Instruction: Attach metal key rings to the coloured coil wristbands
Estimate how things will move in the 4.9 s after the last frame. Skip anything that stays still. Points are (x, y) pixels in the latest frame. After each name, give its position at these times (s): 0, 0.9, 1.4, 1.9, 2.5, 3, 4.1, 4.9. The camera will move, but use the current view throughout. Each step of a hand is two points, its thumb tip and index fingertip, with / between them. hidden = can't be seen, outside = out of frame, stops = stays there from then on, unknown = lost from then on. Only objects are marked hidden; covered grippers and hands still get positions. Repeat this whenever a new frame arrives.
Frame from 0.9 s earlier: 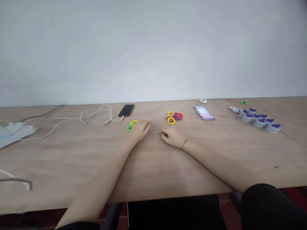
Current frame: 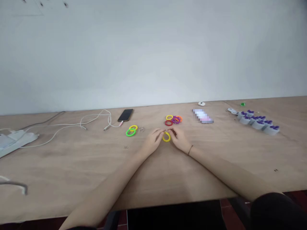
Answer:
left hand: (163, 134)/(167, 131) (161, 132)/(162, 131) (163, 134)/(164, 134) (161, 132)/(162, 134) (164, 134)/(163, 130) (164, 134)/(163, 130) (162, 135)/(163, 138) (165, 140)/(165, 144)
right hand: (170, 131)/(167, 132) (165, 137)/(163, 134) (168, 132)/(167, 130) (168, 135)/(163, 133) (166, 137)/(163, 136) (166, 136)/(163, 136) (166, 135)/(165, 134) (166, 131)/(168, 135)

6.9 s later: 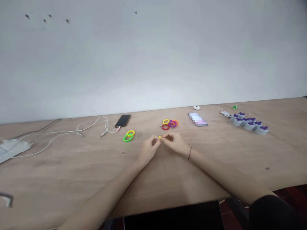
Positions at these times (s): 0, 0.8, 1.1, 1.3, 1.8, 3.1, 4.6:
yellow coil wristband: (161, 138) (163, 144) (161, 147) (161, 146) (165, 145) (166, 136) (167, 137)
left hand: (160, 140)/(161, 143) (160, 138)/(160, 134) (160, 139)/(162, 138) (162, 142)/(163, 140) (162, 143)/(162, 141) (163, 140)/(163, 138) (164, 141)/(164, 141)

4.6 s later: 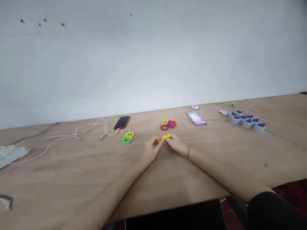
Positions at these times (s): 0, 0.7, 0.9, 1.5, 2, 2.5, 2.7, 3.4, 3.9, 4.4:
yellow coil wristband: (166, 137) (160, 141) (160, 141) (158, 142) (129, 129) hidden hidden hidden (123, 137) (123, 137)
red coil wristband: (165, 128) (165, 128) (165, 128) (165, 128) (165, 128) (165, 128) (165, 128) (162, 130) (159, 132) (158, 139)
metal key ring: hidden (162, 135) (163, 136) (163, 134) (157, 141) (139, 135) (139, 135) (138, 136) hidden hidden
left hand: (163, 142)/(163, 142) (160, 138)/(161, 136) (160, 138)/(161, 137) (159, 138)/(161, 138) (130, 127)/(130, 126) (124, 133)/(126, 130) (129, 133)/(130, 132) (132, 134)/(132, 130) (151, 139)/(154, 136) (155, 139)/(157, 139)
right hand: (165, 140)/(165, 142) (164, 138)/(164, 140) (164, 136)/(164, 138) (166, 133)/(166, 135) (160, 140)/(157, 141) (142, 135)/(140, 135) (141, 133)/(140, 133) (161, 131)/(159, 130) (161, 134)/(160, 135) (162, 139)/(160, 136)

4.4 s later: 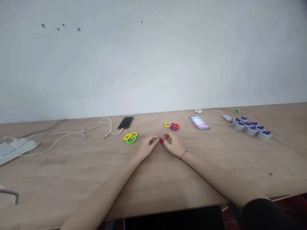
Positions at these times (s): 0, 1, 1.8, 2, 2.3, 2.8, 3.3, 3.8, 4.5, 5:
red coil wristband: (162, 140) (160, 145) (160, 144) (161, 144) (160, 143) (163, 142) (169, 150) (168, 143) stops
metal key ring: (159, 137) hidden hidden hidden hidden hidden (164, 145) hidden hidden hidden
left hand: (158, 140)/(160, 140) (160, 141)/(161, 139) (158, 141)/(160, 139) (158, 141)/(160, 140) (158, 142)/(160, 139) (160, 142)/(161, 146) (162, 148)/(162, 152) (162, 146)/(161, 150) (162, 144)/(163, 147) (161, 144)/(162, 147)
right hand: (165, 141)/(163, 138) (163, 143)/(160, 142) (161, 144)/(159, 144) (161, 144)/(160, 144) (161, 144)/(161, 144) (164, 137)/(162, 138) (165, 141)/(169, 149) (165, 144)/(165, 141) (166, 144)/(162, 143) (164, 146)/(162, 146)

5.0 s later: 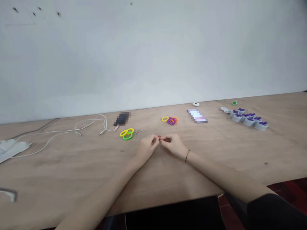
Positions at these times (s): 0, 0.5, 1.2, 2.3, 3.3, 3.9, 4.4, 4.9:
left hand: (158, 140)/(158, 142) (159, 138)/(161, 137) (160, 140)/(161, 137) (161, 140)/(162, 138) (161, 141)/(161, 140) (161, 142)/(162, 139) stops
right hand: (161, 141)/(158, 142) (162, 138)/(160, 136) (163, 138)/(161, 139) (163, 136)/(165, 138) (163, 138)/(163, 141) stops

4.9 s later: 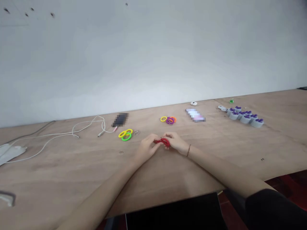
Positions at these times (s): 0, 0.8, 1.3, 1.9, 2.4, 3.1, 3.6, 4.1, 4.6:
red coil wristband: (165, 142) (165, 137) (162, 137) (153, 138) (128, 128) (131, 131) (134, 131) stops
metal key ring: hidden (160, 141) (161, 137) (162, 132) (155, 137) (137, 134) hidden hidden hidden
left hand: (161, 144)/(161, 142) (158, 144)/(163, 144) (161, 138)/(161, 132) (153, 136)/(156, 133) (128, 126)/(128, 125) (127, 129)/(128, 128) (131, 131)/(133, 129) (129, 132)/(131, 132) (135, 134)/(136, 131)
right hand: (162, 139)/(164, 142) (163, 137)/(163, 140) (164, 136)/(163, 139) (164, 131)/(163, 133) (157, 137)/(153, 137) (137, 132)/(136, 133) (140, 136)/(137, 135) (168, 131)/(166, 131) (166, 133)/(164, 134)

